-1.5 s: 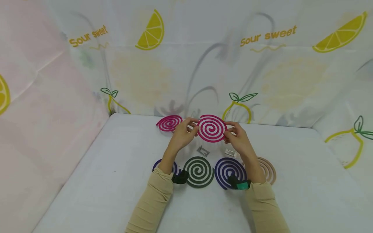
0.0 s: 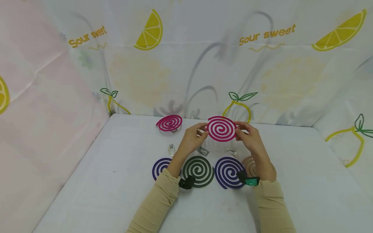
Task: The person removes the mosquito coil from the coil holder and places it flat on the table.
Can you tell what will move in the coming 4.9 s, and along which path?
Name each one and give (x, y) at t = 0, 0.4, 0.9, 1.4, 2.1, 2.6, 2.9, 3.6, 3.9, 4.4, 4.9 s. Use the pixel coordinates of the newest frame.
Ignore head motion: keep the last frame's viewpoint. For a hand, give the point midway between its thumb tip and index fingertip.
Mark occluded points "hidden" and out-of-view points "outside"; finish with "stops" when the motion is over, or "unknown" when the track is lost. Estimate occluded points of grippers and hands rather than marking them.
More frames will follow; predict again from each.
pink spiral mosquito coil: (221, 129) (223, 128) (227, 129) (232, 131) (238, 132) (242, 133) (244, 133) (245, 136) (246, 137) (247, 140) (248, 141)
left hand: (206, 128) (208, 128) (212, 131) (217, 132) (224, 133) (228, 133) (230, 134) (230, 137) (231, 138) (232, 140) (234, 140)
right hand: (232, 126) (235, 125) (239, 126) (244, 126) (250, 127) (254, 129) (256, 130) (257, 133) (258, 134) (259, 136) (260, 137)

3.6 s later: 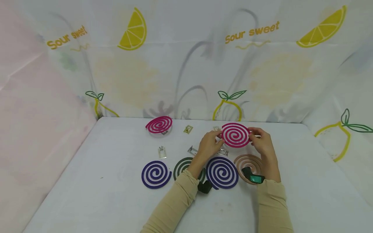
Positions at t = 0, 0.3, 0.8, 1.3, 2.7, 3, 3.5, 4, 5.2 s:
pink spiral mosquito coil: (235, 135) (236, 136) (237, 138) (238, 140) (237, 143) stops
left hand: (221, 136) (222, 137) (223, 139) (225, 139) (221, 145) (222, 143) (222, 139) (219, 132) (188, 127)
right hand: (247, 131) (249, 133) (249, 134) (250, 135) (247, 140) (247, 139) (247, 138) (245, 134) (221, 130)

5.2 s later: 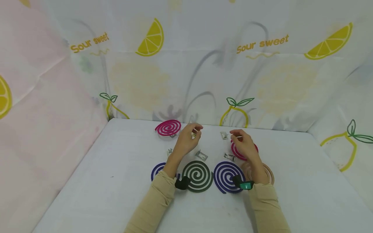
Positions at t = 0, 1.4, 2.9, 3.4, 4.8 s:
left hand: (198, 130) (163, 125) (153, 129) stops
right hand: (229, 134) (200, 136) (185, 131) (180, 128) (177, 129)

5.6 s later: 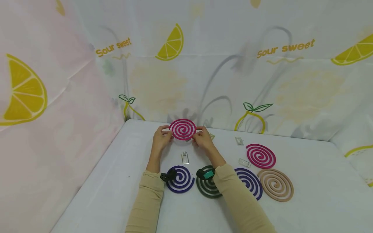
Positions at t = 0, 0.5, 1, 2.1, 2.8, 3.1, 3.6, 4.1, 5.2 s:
pink spiral mosquito coil: (182, 129) (181, 129) (179, 130) (171, 135) (167, 139) (167, 141) (167, 142) stops
left hand: (167, 129) (166, 127) (164, 129) (154, 132) (151, 133) (151, 135) (152, 137) stops
right hand: (191, 131) (191, 131) (188, 133) (181, 136) (179, 139) (178, 141) (178, 141) (178, 142) (177, 144)

